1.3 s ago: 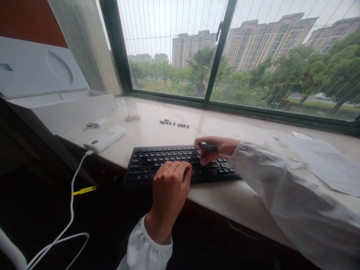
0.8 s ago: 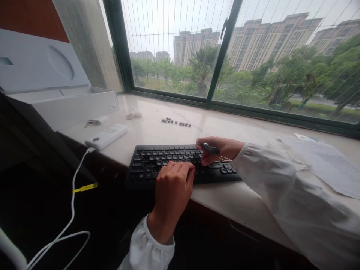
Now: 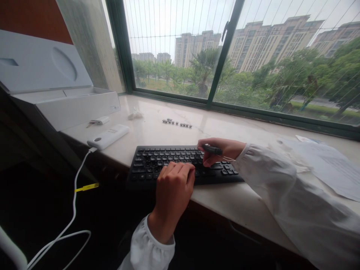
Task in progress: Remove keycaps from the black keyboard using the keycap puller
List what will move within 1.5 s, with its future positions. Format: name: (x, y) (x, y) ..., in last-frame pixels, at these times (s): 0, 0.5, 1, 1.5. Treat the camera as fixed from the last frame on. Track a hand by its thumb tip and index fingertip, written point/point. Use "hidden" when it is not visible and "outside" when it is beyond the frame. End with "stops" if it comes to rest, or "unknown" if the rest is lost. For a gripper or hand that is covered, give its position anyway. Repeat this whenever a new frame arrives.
left hand: (193, 170)/(194, 170) (193, 170)/(194, 171) (192, 170)/(194, 171) (203, 170)/(205, 167)

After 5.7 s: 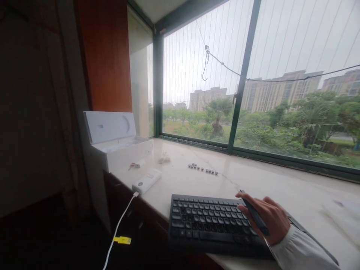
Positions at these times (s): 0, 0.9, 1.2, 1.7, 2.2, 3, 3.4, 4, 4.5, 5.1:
dark-handled keycap puller: (255, 214) (222, 189) (216, 190) (210, 197) (205, 197) stops
right hand: (239, 208)/(237, 200) (210, 203)/(207, 193) (205, 206)/(204, 205) (201, 214)/(207, 213) (198, 217)/(207, 215) stops

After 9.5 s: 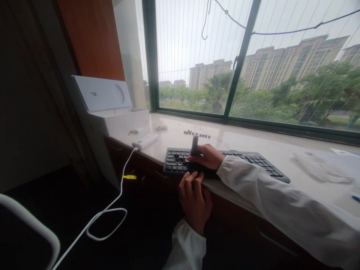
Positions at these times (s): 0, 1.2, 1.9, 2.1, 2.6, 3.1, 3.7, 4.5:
dark-handled keycap puller: (195, 146) (194, 146) (191, 146) (191, 146) (189, 147) (186, 146) stops

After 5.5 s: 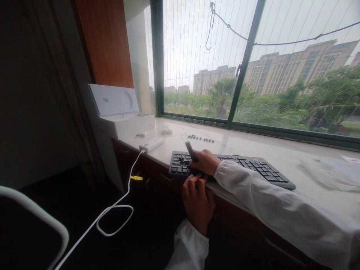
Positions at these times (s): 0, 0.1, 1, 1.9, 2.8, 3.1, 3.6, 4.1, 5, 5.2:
dark-handled keycap puller: (191, 151) (190, 152) (189, 153) (186, 154) (186, 154) (202, 142) (197, 147) (196, 149) (190, 153) (189, 153)
right hand: (192, 163)/(192, 161) (192, 163)/(191, 160) (191, 163)/(191, 160) (191, 164)/(192, 160) (192, 163)/(192, 159) (197, 153)/(201, 157) (189, 159)/(200, 161) (190, 160)/(199, 163) (192, 162)/(193, 160) (192, 162)/(193, 160)

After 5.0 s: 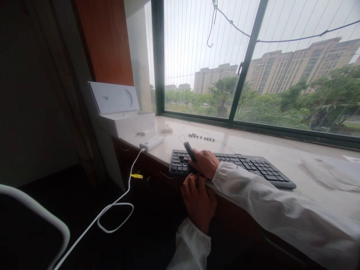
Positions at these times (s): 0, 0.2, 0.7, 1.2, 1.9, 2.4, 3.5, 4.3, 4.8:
dark-handled keycap puller: (190, 151) (190, 151) (190, 151) (189, 152) (204, 140) (200, 147) stops
right hand: (192, 160)/(193, 158) (192, 160)/(193, 158) (192, 160)/(193, 158) (192, 160)/(193, 158) (194, 151)/(202, 156) (190, 160)/(201, 162) stops

